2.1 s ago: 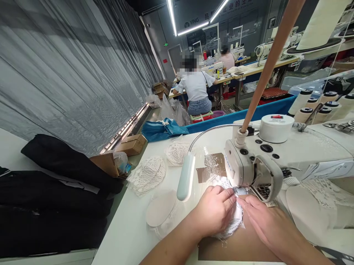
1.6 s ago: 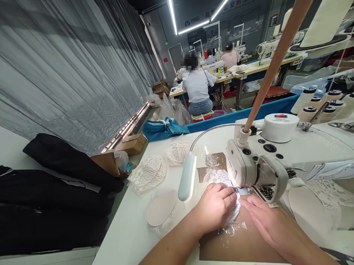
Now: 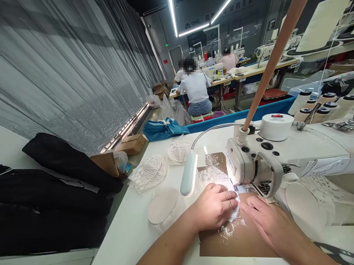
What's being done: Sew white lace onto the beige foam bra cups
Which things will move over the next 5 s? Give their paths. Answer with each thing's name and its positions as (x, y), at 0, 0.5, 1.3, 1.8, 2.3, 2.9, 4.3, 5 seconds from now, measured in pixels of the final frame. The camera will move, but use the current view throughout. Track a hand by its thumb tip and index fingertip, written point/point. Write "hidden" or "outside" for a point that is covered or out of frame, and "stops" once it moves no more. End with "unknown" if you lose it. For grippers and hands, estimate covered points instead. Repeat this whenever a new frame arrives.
left hand: (234, 212)/(240, 204) (236, 216)/(238, 200) (224, 214)/(234, 206) (238, 217)/(230, 213) (233, 207)/(229, 209) (234, 205)/(232, 210) (240, 212)/(234, 210) (240, 214)/(237, 209)
right hand: (255, 210)/(239, 206) (255, 204)/(239, 194) (245, 204)/(239, 207) (247, 221)/(241, 223) (248, 222)/(240, 223) (248, 216)/(252, 225) (256, 211)/(241, 208) (257, 210)/(243, 205)

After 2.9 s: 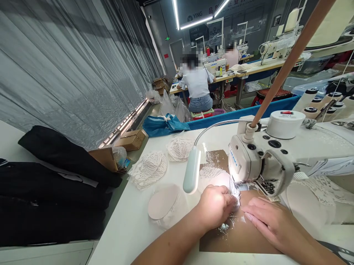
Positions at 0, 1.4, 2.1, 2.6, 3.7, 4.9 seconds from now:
beige foam bra cup with white lace: (220, 183) (221, 183) (221, 182) (220, 182) (215, 173) (202, 172)
beige foam bra cup with white lace: (164, 203) (164, 203) (164, 203) (164, 203) (164, 203) (163, 216)
left hand: (235, 202)/(232, 207) (240, 210)/(235, 207) (241, 211)/(237, 206) unknown
right hand: (248, 213)/(252, 222) (256, 209)/(241, 206) (257, 208)/(243, 203) (257, 209)/(239, 202) (256, 203)/(237, 193) (251, 206)/(239, 202)

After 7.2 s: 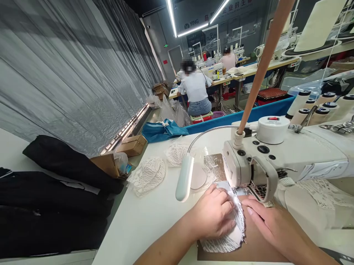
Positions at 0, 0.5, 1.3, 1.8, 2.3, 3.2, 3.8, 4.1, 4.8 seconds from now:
beige foam bra cup with white lace: (226, 221) (225, 221) (224, 217) (224, 216) (224, 216) (225, 215) (225, 215) (225, 211) (222, 199)
left hand: (238, 226)/(235, 209) (236, 224)/(236, 208) (231, 213)/(231, 199) (236, 217)/(239, 205) (235, 219)/(239, 202) (236, 219)/(240, 206) (234, 215)/(239, 200) (232, 211)/(238, 198) (229, 206)/(230, 195)
right hand: (251, 207)/(243, 206) (253, 212)/(239, 206) (250, 209)/(235, 197) (249, 202)/(240, 198) (252, 211)/(237, 202) (253, 210)/(238, 200) (253, 208)/(237, 199) stops

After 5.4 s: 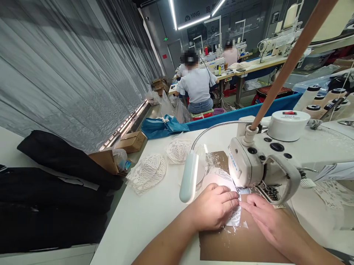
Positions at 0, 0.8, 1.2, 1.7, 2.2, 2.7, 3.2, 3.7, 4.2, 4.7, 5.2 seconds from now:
beige foam bra cup with white lace: (223, 194) (223, 192) (221, 190) (221, 188) (221, 188) (221, 189) (220, 187) (218, 184) (215, 178) (228, 208) (227, 207)
left hand: (233, 213)/(241, 203) (238, 212)/(240, 196) (239, 215)/(237, 196) (236, 211)/(233, 210) (234, 216)/(240, 207) (237, 221)/(241, 212) (238, 209)/(240, 199) (234, 204)/(239, 196) (233, 200)/(234, 190) (240, 216)/(234, 208) (245, 217)/(243, 201)
right hand: (255, 211)/(240, 206) (260, 208)/(241, 196) (260, 216)/(243, 210) (263, 215)/(244, 207) (263, 220)/(241, 212) (262, 216)/(243, 211) (261, 217)/(242, 212) (263, 209)/(241, 197) (261, 210)/(241, 198) (263, 214)/(249, 208) (259, 223)/(247, 222)

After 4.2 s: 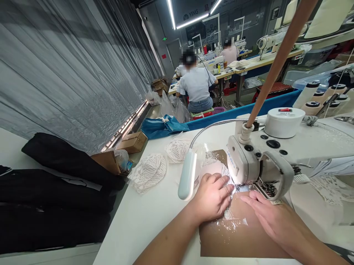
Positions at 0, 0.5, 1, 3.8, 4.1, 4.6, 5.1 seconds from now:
beige foam bra cup with white lace: (215, 177) (228, 205) (227, 205) outside outside outside outside
small dark thread snips: hidden hidden hidden (271, 227) (244, 225) (242, 229) (242, 225)
left hand: (232, 198)/(234, 188) (239, 214)/(234, 206) (244, 214)/(242, 199) (238, 238)/(238, 229) (239, 245)/(236, 239) (241, 245)/(230, 245) (246, 249)/(237, 243)
right hand: (260, 207)/(240, 195) (262, 211)/(248, 205) (258, 220)/(246, 219) (272, 237)/(251, 217) (241, 229)/(232, 216) (239, 231)/(236, 235) (236, 224)/(238, 231)

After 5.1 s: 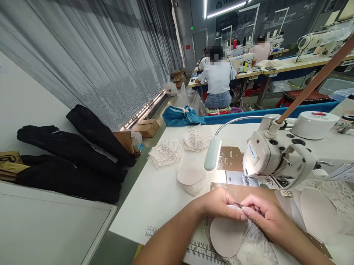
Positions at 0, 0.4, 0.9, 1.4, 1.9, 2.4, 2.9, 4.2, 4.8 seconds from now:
beige foam bra cup with white lace: (235, 236) (240, 238) (249, 241) (251, 238) (246, 220) (244, 210) (242, 213) (233, 202) (232, 199)
small dark thread snips: (247, 208) (256, 211) (257, 213) (263, 208) (261, 200) (255, 200) (255, 199) (254, 205) (253, 205)
left hand: (250, 223)/(240, 221) (224, 219)/(232, 203) (233, 209)/(231, 202) (256, 217)/(248, 213) (242, 192)/(238, 188) (235, 179)/(239, 180) (244, 202)/(249, 188) (241, 196)/(245, 190) (239, 192)/(245, 185)
right hand: (243, 205)/(242, 213) (248, 214)/(254, 223) (245, 212)/(250, 222) (252, 209)/(251, 211) (255, 201)/(261, 209) (259, 202)/(245, 193) (260, 201)/(247, 192) (263, 206)/(246, 196) (264, 206)/(245, 192)

